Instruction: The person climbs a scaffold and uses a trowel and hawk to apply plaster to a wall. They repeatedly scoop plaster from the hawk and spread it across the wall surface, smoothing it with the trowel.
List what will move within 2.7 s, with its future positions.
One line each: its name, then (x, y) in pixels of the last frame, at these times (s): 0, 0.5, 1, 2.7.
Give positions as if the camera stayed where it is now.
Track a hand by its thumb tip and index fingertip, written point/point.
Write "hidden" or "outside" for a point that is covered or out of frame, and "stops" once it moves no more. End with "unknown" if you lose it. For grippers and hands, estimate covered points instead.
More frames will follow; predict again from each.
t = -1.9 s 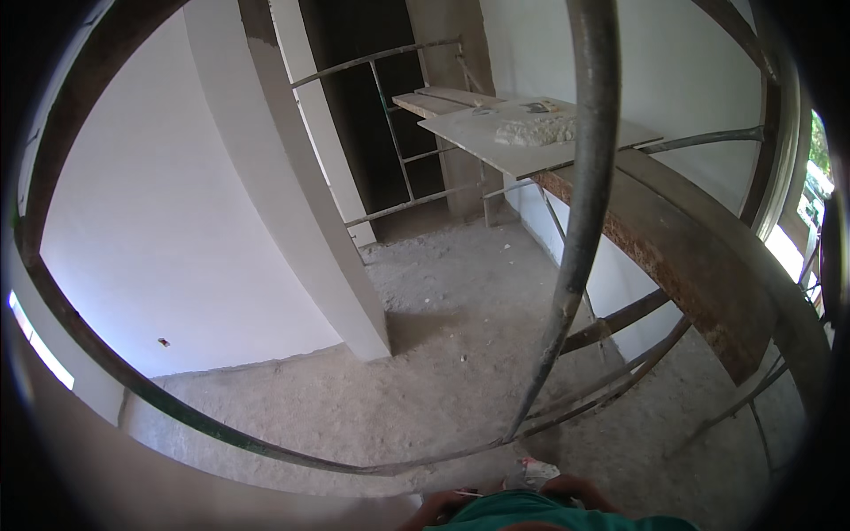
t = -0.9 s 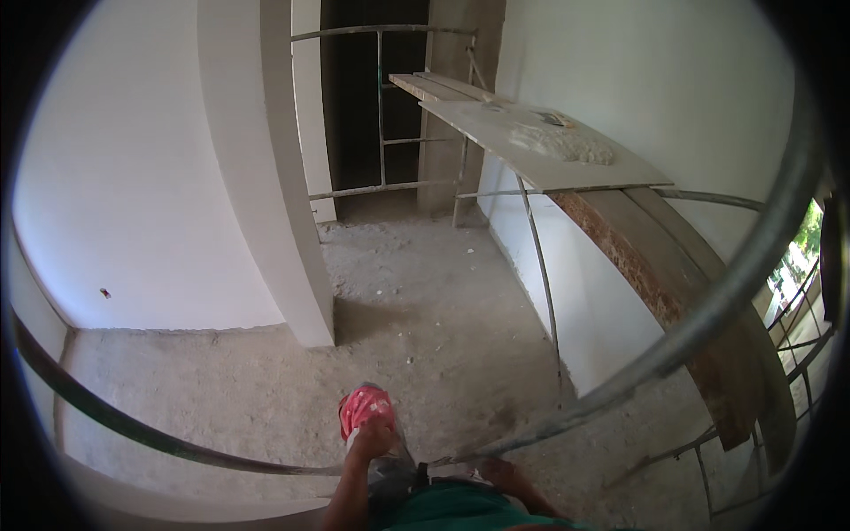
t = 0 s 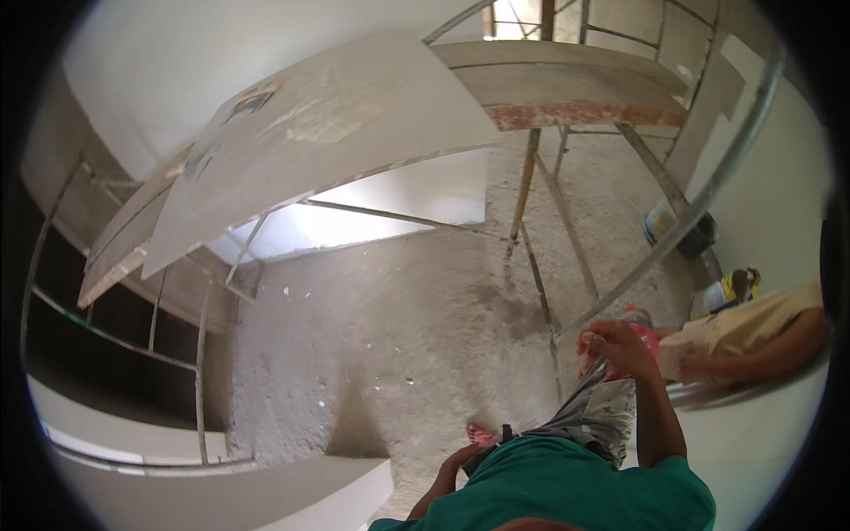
left hand: (484, 445)/(479, 443) (358, 373)/(346, 331) unknown
right hand: (587, 341)/(582, 346) (785, 420)/(800, 406) (796, 152)/(797, 142) unknown

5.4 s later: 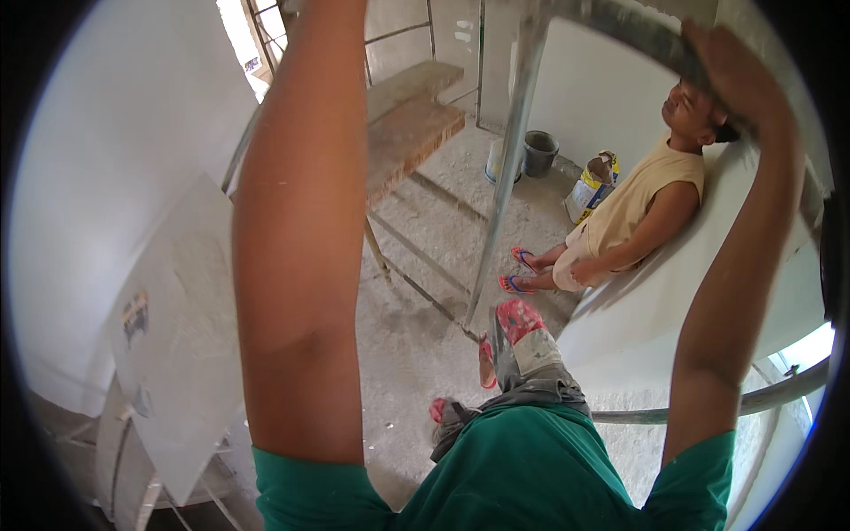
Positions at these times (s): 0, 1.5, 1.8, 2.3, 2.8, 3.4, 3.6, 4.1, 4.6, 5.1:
left hand: outside (442, 4)/(426, 17) (443, 15)/(424, 24) (454, 11)/(431, 23) outside (248, 11)/(232, 26) (235, 27)/(223, 43) (203, 39)/(190, 70) (206, 32)/(193, 69) (210, 13)/(198, 44)
right hand: (698, 31)/(703, 14) (711, 286)/(709, 283) (713, 251)/(725, 264) (712, 189)/(726, 213) (702, 226)/(714, 238) (374, 14)/(394, 28) (377, 42)/(401, 46) (400, 59)/(417, 59) (408, 52)/(438, 60) outside

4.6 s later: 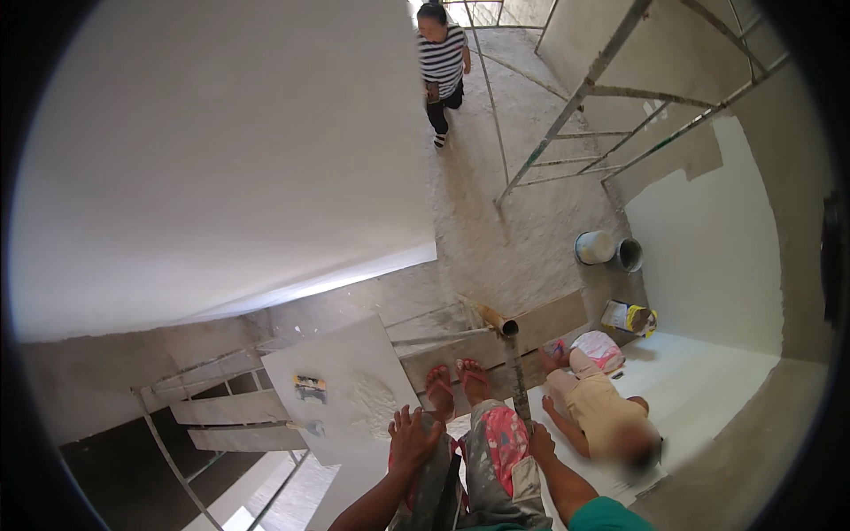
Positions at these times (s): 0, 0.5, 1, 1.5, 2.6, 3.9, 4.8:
left hand: (437, 427)/(418, 410) (444, 434)/(429, 426) outside (480, 527)/(479, 526) outside outside (130, 484)/(135, 485)
right hand: (522, 433)/(533, 429) (597, 457)/(599, 460) (618, 374)/(629, 386) (604, 406)/(604, 390) (617, 298)/(617, 299) (177, 460)/(187, 455) unknown

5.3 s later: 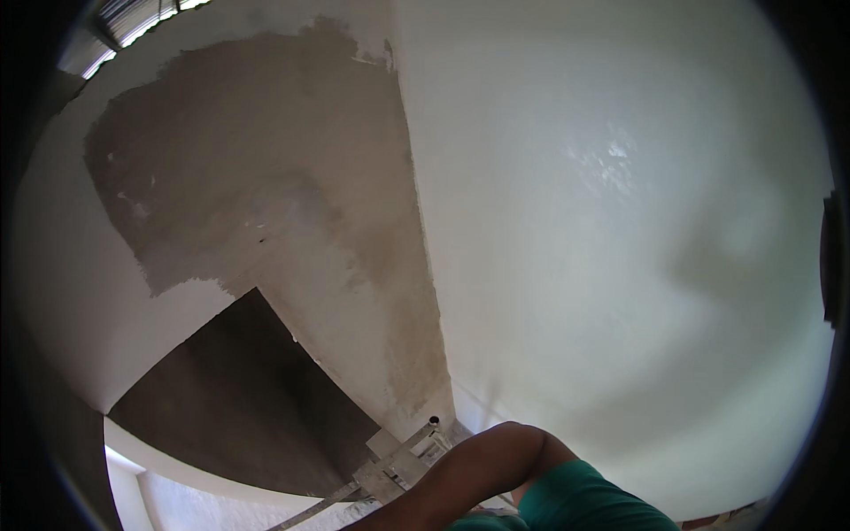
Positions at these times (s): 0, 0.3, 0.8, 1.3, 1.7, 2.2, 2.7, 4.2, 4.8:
wide plaster scraper with orange and black grip: outside outside outside outside outside outside outside outside (674, 519)
left hand: (433, 473)/(433, 475) (421, 478)/(422, 480) (415, 495)/(414, 495) outside outside outside outside outside (662, 528)/(665, 524)

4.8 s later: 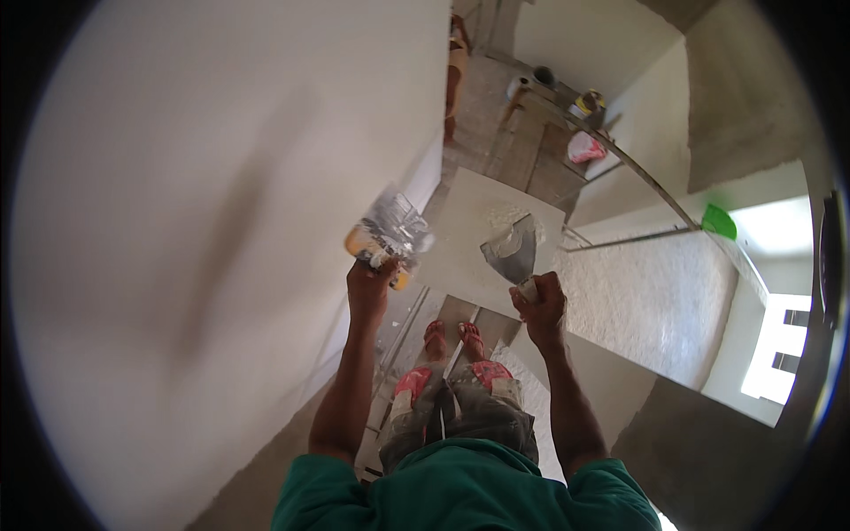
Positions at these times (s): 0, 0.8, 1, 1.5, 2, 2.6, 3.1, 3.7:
wide plaster scraper with orange and black grip: (390, 234) (360, 276) (368, 320) (342, 430) (314, 487) (327, 485) (298, 476) (297, 490)
putty knife with pale handle: (514, 256) (429, 274) (406, 280) (331, 377) (298, 383) (255, 407) (240, 445) (212, 445)
left hand: (397, 266)/(393, 254) (402, 319)/(389, 302) (387, 345)/(370, 335) (355, 456)/(344, 443) (347, 504)/(322, 501) (340, 501)/(334, 499) (308, 488)/(307, 481) (306, 505)/(297, 496)
right hand: (512, 292)/(529, 287) (461, 307)/(475, 288) (442, 316)/(452, 290) (358, 391)/(343, 378) (311, 343)/(299, 351) (262, 359)/(240, 367) (238, 407)/(228, 415) (204, 408)/(199, 415)

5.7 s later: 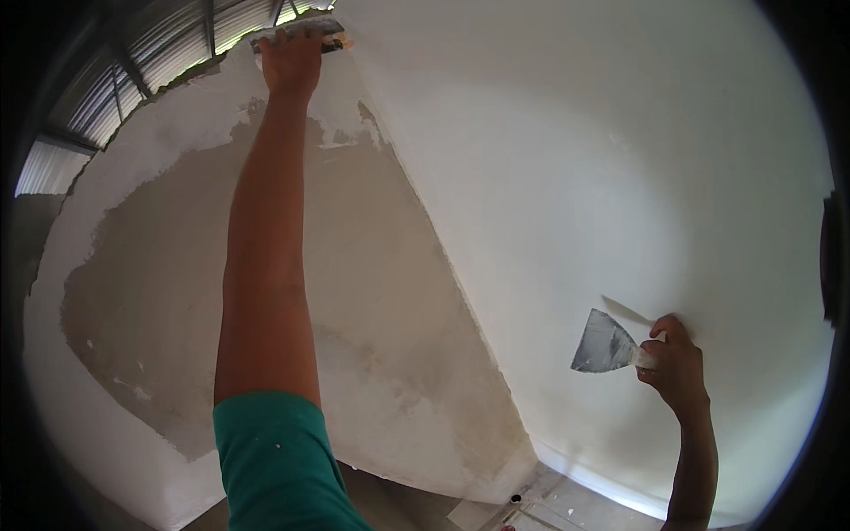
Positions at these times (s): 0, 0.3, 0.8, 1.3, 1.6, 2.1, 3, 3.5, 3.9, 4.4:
wide plaster scraper with orange and black grip: (305, 36) (310, 35) (352, 135) (279, 43) (327, 119) (261, 64) (324, 97) (302, 65) (287, 39) (309, 61)
left hand: (309, 45)/(313, 35) (313, 41)/(316, 37) (351, 149)/(357, 126) (276, 55)/(282, 44) (315, 120)/(322, 107) (258, 79)/(272, 59) (314, 112)/(328, 89) (302, 79)/(310, 62) (284, 52)/(293, 33) (311, 72)/(315, 55)

